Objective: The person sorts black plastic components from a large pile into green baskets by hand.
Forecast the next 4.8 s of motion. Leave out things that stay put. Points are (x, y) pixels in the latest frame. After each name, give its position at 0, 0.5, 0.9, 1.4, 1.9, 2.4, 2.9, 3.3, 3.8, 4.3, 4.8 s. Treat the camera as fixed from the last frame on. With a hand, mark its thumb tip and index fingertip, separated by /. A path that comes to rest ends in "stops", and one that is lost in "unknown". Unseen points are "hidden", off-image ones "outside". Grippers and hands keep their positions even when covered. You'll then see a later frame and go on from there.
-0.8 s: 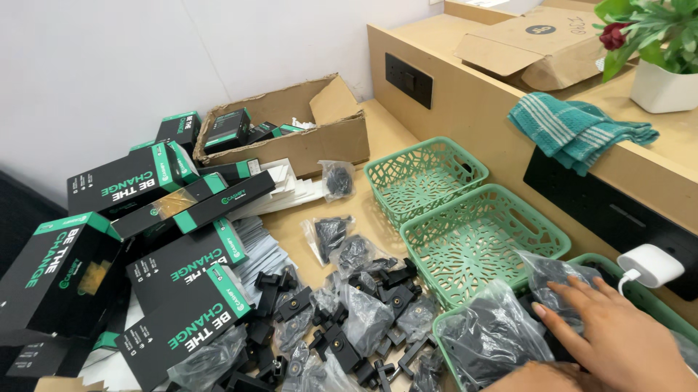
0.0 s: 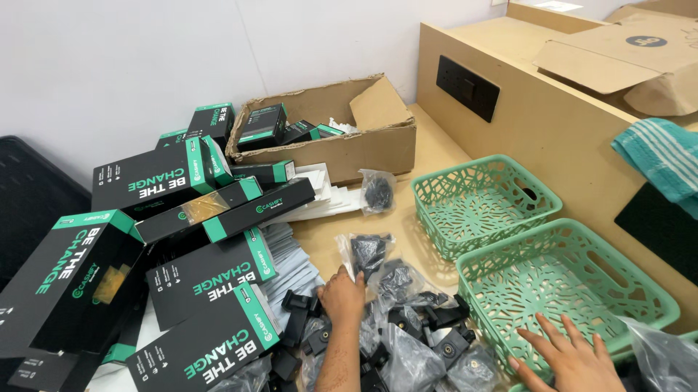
black plastic part in clear bag: (368, 253) (360, 254) (388, 248) outside outside hidden hidden hidden hidden hidden hidden
black plastic part in clear bag: (397, 281) (397, 281) (397, 281) (397, 281) (397, 281) (397, 281) (397, 281) (397, 281) (389, 283) (393, 255) (444, 321)
left hand: (361, 274)/(340, 267) (359, 263)/(352, 271) (380, 272)/(371, 290) outside outside outside outside (435, 391)/(411, 340) (421, 388)/(406, 344) (422, 388)/(408, 348) (412, 369)/(389, 325)
right hand: (515, 367)/(523, 330) (516, 368)/(522, 335) (517, 358)/(516, 322) (634, 383)/(613, 323) outside/(685, 360) outside/(629, 346) outside/(622, 340) (447, 342)/(435, 304) (401, 304)/(385, 266) (397, 265)/(402, 243) (456, 321)/(441, 309)

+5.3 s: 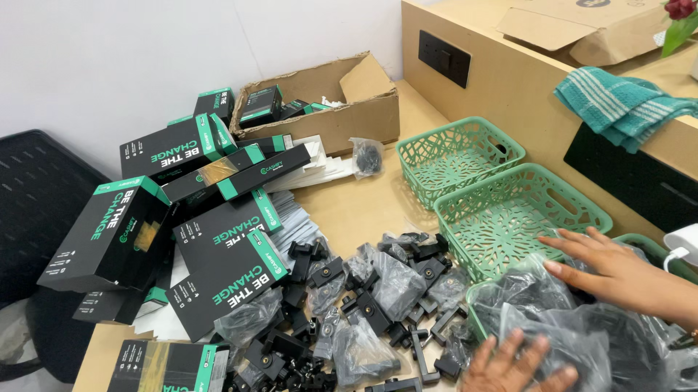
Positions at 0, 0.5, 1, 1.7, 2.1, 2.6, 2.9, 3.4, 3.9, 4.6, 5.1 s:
round black part in clear bag: (368, 158) (368, 158) (368, 158) (368, 158) (358, 152) (364, 164) (361, 178) (410, 247) (524, 273) (550, 273) (553, 286)
left hand: (535, 371)/(560, 357) (574, 373)/(574, 352) (446, 334)/(439, 299) (377, 276)/(366, 259) (371, 270)/(370, 260) (374, 268)/(367, 258) (362, 261)/(352, 248) (410, 260)/(405, 232) (513, 311)/(503, 261) (581, 357)/(575, 292) (561, 368)/(556, 334)
right hand: (549, 278)/(544, 245) (550, 320)/(558, 269) (505, 264)/(499, 210) (362, 191)/(369, 189) (357, 182)/(357, 172) (367, 149)/(366, 142) (370, 154)/(363, 144) (425, 211)/(409, 196) (560, 293)/(558, 259) (576, 286)/(575, 247) (580, 296)/(572, 260)

